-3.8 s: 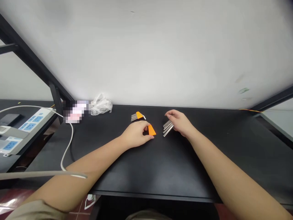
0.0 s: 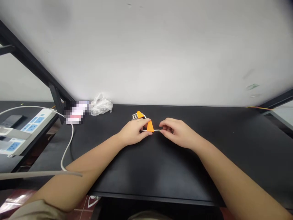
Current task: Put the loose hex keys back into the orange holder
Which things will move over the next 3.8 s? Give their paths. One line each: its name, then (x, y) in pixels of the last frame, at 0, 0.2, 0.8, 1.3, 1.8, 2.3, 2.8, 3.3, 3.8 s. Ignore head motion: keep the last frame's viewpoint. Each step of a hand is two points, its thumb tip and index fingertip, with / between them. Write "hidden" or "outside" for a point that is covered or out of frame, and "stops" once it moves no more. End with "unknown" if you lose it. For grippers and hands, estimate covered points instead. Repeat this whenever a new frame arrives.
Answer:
large silver hex key: (154, 130) (152, 132) (149, 134) (149, 132) (151, 133) stops
silver hex key: hidden hidden (165, 124) (157, 130) (155, 130) (148, 133) hidden hidden hidden
silver hex key: hidden hidden hidden hidden hidden hidden (167, 122) (159, 130) (156, 129)
left hand: (151, 133)/(152, 125) (152, 134)/(152, 126) (152, 136)/(148, 131) (150, 134)/(147, 129) (151, 135)/(148, 130) (151, 137)/(150, 132) (151, 137)/(148, 132) (151, 137)/(149, 129) (152, 137)/(150, 128)
right hand: (163, 131)/(160, 130) (160, 134)/(156, 133) (175, 125)/(172, 126) (166, 130)/(166, 132) (164, 131)/(160, 133) (163, 133)/(159, 130) (174, 124)/(172, 124) (169, 131)/(169, 133) (164, 129)/(163, 133)

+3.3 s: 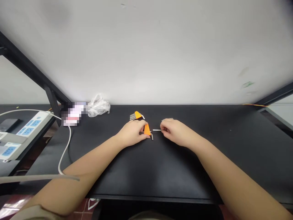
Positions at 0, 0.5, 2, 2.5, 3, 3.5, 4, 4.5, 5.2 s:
silver hex key: (157, 130) (154, 129) (149, 132) (149, 132) hidden hidden hidden hidden hidden
silver hex key: hidden hidden (165, 121) (167, 123) (154, 129) (151, 130) (151, 130) (152, 130) hidden
right hand: (167, 131)/(166, 133) (162, 129)/(161, 133) (173, 122)/(169, 121) (173, 124)/(173, 125) (162, 132)/(162, 134) (157, 133)/(152, 133) (157, 131)/(152, 133) (156, 132)/(151, 133) (173, 120)/(171, 122)

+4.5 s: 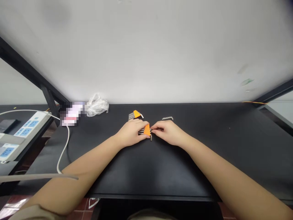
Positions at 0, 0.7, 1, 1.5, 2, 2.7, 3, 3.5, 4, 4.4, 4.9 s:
small silver hex key: hidden (166, 119) (165, 119) (160, 126) (152, 127) (152, 127) (150, 128) hidden hidden hidden hidden
small silver hex key: hidden hidden hidden hidden hidden hidden (169, 119) (169, 119) (167, 120) (165, 121) (152, 127)
right hand: (154, 131)/(150, 132) (172, 119)/(170, 121) (171, 120)/(172, 123) (167, 128)/(167, 130) (159, 129)/(156, 131) (161, 129)/(157, 131) (157, 131)/(151, 133) (156, 130)/(154, 130) (163, 124)/(161, 125) (171, 123)/(172, 126) (160, 130)/(159, 133)

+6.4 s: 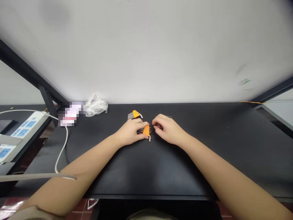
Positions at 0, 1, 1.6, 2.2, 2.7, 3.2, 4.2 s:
tiny silver hex key: (169, 117) (164, 119) (152, 127) (149, 124) (150, 123) hidden hidden
right hand: (157, 128)/(154, 128) (169, 122)/(169, 124) (159, 129)/(159, 132) (153, 128)/(150, 127) (153, 125)/(152, 124) (151, 132)/(151, 124) (152, 135)/(145, 121)

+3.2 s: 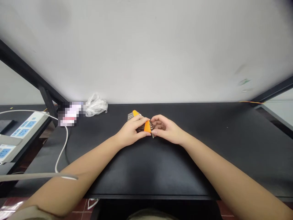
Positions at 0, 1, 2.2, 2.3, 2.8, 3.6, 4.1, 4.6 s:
orange hex key holder: (147, 127) (148, 128) (174, 111) stops
orange hex key holder: (136, 113) (136, 113) (147, 126) (147, 126) (150, 127) stops
bunch of silver hex keys: (130, 116) (130, 116) (142, 127) (143, 127) (150, 128) (148, 129) (151, 127) (155, 124)
right hand: (152, 132)/(151, 124) (153, 135)/(146, 121) (150, 135)/(145, 117) (150, 135)/(145, 118) (153, 118)/(149, 120) (153, 115)/(153, 124) (153, 114)/(154, 125) (156, 111)/(159, 124)

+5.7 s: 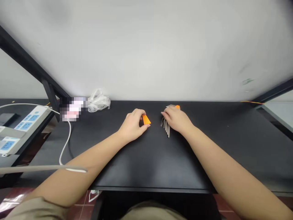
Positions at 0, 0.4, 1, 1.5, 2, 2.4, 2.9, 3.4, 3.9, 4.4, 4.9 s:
orange hex key holder: (146, 120) (146, 120) (146, 120) (146, 120) (147, 121) (146, 120) (145, 120) (147, 120) (148, 122) (152, 124) (151, 125)
bunch of silver hex keys: (166, 125) (167, 125) (167, 126) (167, 126) (162, 122) (162, 119) (165, 115) stops
large silver hex key: hidden hidden hidden hidden hidden hidden (160, 124) (156, 122) (157, 124) (157, 129) (153, 130)
left hand: (148, 125)/(146, 117) (148, 125)/(146, 117) (148, 126)/(146, 117) (148, 126)/(146, 118) (149, 126)/(147, 118) (148, 125)/(147, 117) (147, 125)/(148, 115) (149, 126)/(151, 113) (150, 127)/(152, 114) (152, 129)/(156, 117) (151, 131)/(154, 120)
right hand: (165, 113)/(165, 115) (172, 121)/(165, 116) (172, 124)/(166, 122) (174, 127)/(163, 117) (168, 123)/(162, 118) (167, 120)/(165, 118) (170, 123)/(168, 125) (166, 122)/(161, 124) (167, 124)/(161, 126) (155, 128)/(154, 127) (154, 129)/(153, 130)

